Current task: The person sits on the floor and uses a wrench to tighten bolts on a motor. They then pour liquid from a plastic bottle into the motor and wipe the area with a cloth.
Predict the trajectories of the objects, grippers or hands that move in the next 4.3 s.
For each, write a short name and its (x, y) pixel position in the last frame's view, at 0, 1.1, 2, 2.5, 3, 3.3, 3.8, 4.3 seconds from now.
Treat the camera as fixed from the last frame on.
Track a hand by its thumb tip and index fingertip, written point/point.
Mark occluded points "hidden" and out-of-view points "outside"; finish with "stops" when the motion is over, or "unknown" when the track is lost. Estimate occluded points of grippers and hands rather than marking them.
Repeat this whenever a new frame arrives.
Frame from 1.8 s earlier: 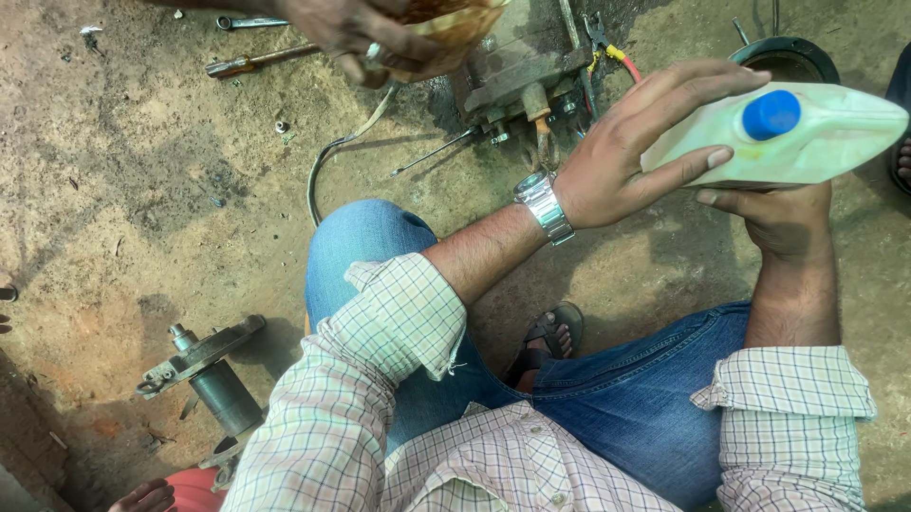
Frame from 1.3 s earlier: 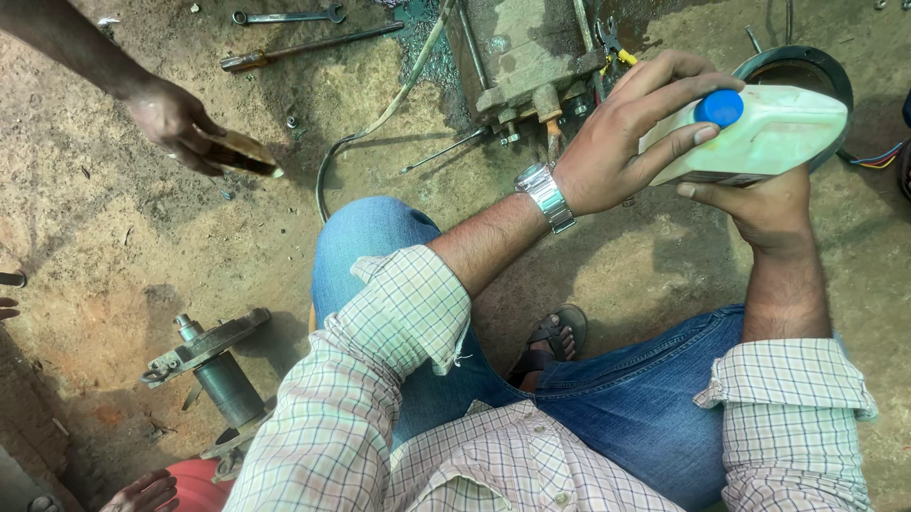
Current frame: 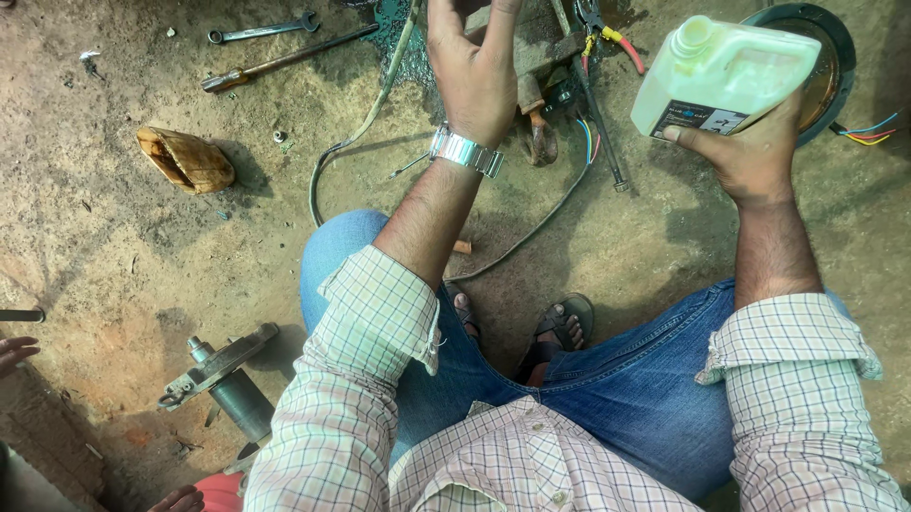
translucent plastic bottle: (723, 80) (660, 73) (637, 66) (653, 45) (652, 15) (648, 5) outside outside
blue bottle cap: hidden (496, 67) (505, 68) (511, 61) (517, 61) (502, 32) (510, 14) (521, 24)
left hand: outside (507, 64)/(484, 62) (513, 67)/(491, 56) (517, 62)/(495, 51) (524, 64)/(499, 51) (510, 39)/(490, 30) (518, 23)/(491, 1) (529, 33)/(505, 8)
right hand: (671, 136)/(729, 65) (647, 119)/(703, 47) (646, 115)/(679, 31) (654, 95)/(696, 12) (677, 60)/outside (679, 47)/outside (672, 21)/outside outside

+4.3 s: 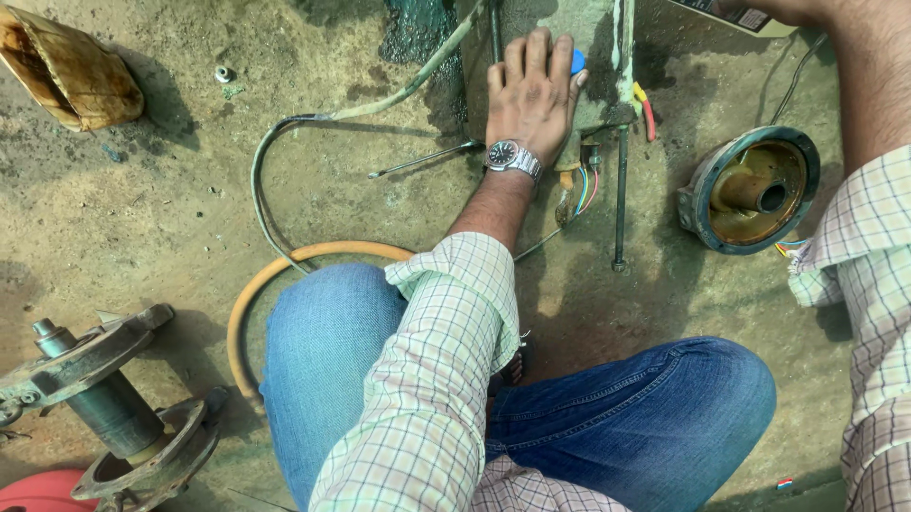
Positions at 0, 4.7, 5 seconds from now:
translucent plastic bottle: (723, 9) (459, 165) (301, 193)
blue bottle cap: (575, 61) hidden (234, 190)
right hand: (715, 25)/outside (425, 194)/(456, 96) (302, 228)/(313, 156)

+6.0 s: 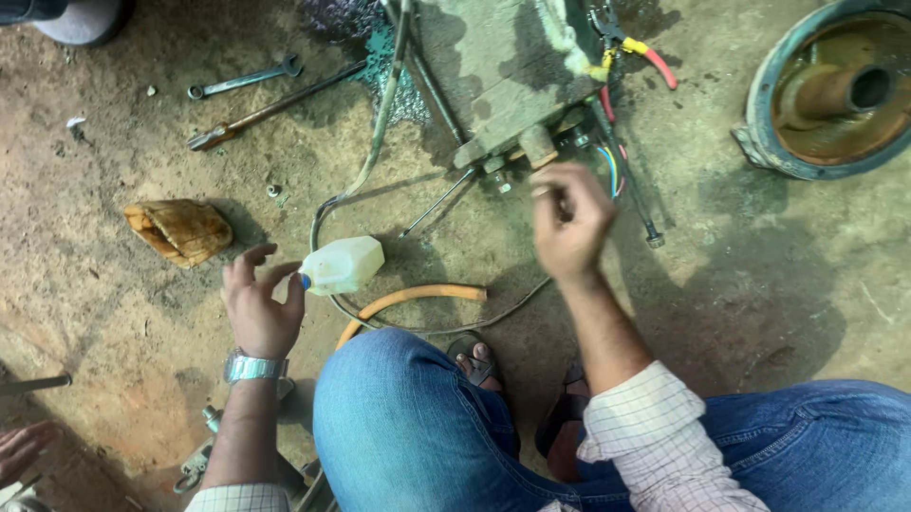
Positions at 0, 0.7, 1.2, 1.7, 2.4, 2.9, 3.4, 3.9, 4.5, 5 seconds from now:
long steel bolt: (626, 174) (605, 156) (601, 147) (613, 149) (604, 156) (601, 151) (602, 151) (603, 151) (612, 172) (600, 161)
left hand: (301, 271)/(301, 257) (534, 81)/(520, 45) (530, 82)/(518, 41) (543, 76)/(533, 32) (532, 90)/(524, 42) (530, 87)/(523, 44) unknown
right hand: (534, 192)/(531, 187) (608, 175)/(613, 187) (607, 173)/(611, 184) (618, 175)/(625, 176) (604, 169)/(611, 201) (617, 170)/(617, 199) (611, 176)/(612, 196) (611, 177)/(614, 190) (620, 164)/(610, 199) (707, 199)/(673, 189)

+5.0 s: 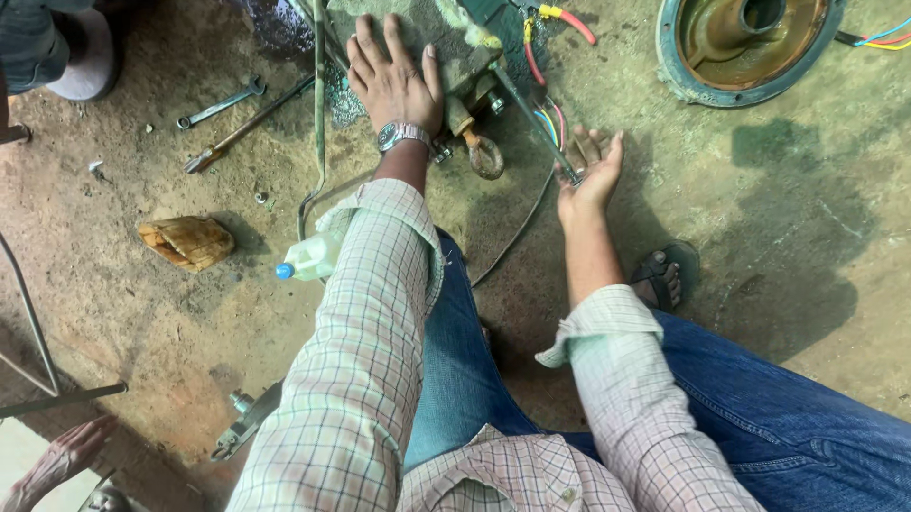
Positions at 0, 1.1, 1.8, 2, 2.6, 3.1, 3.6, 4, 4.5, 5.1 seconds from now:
right hand: (634, 142)/(604, 138) (664, 173)/(638, 161) (618, 116)/(588, 116) (552, 131)/(536, 152) (542, 134)/(554, 156) (549, 140)/(560, 162) (554, 144)/(564, 160) (649, 147)/(613, 149) (670, 164)/(628, 149) (654, 155)/(620, 141)

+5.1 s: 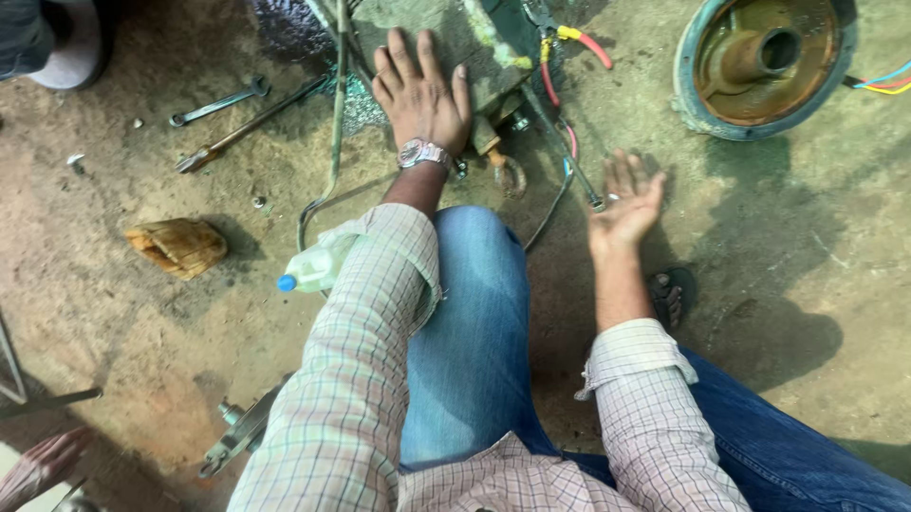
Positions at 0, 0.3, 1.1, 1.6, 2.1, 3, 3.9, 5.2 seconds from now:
long steel bolt: (561, 145) (562, 141) (563, 140) (561, 136) (558, 137) (555, 130) stops
right hand: (666, 183)/(632, 166) (660, 176)/(626, 159) (687, 185)/(648, 162) (650, 153)/(612, 139) (655, 159)/(620, 139) (619, 113)/(586, 108) (571, 157)/(566, 176) (562, 154)/(567, 162)

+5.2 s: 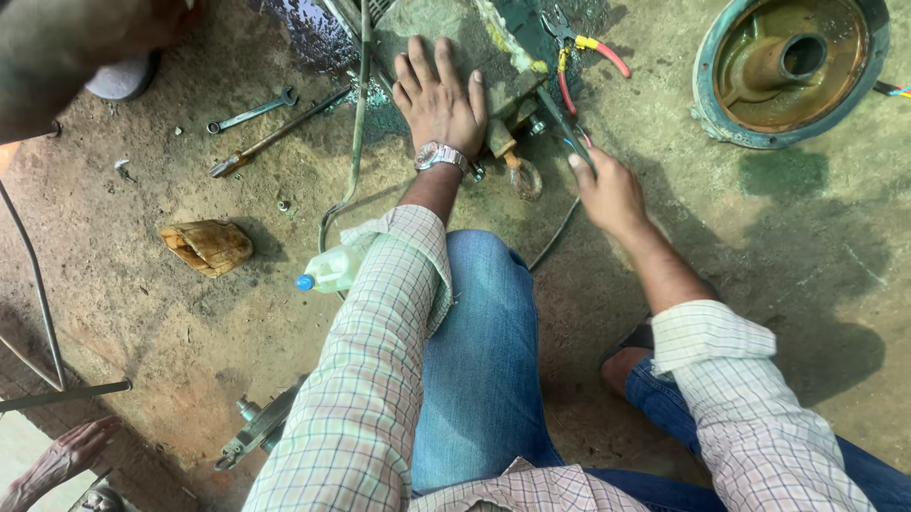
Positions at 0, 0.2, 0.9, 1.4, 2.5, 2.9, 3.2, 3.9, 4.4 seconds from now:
left hand: (474, 76)/(438, 38) (477, 74)/(439, 36) (477, 73)/(441, 34) (476, 73)/(439, 34) (466, 62)/(426, 22) (466, 65)/(428, 25) (470, 65)/(429, 24) (566, 115)/(560, 125) (549, 103)/(582, 127)
right hand: (578, 160)/(584, 169) (589, 162)/(588, 190) (594, 156)/(593, 189) (592, 168)/(596, 183) (639, 196)/(602, 217) (637, 191)/(602, 205) (595, 157)/(576, 184) (598, 166)/(584, 178) (598, 177)/(605, 183)

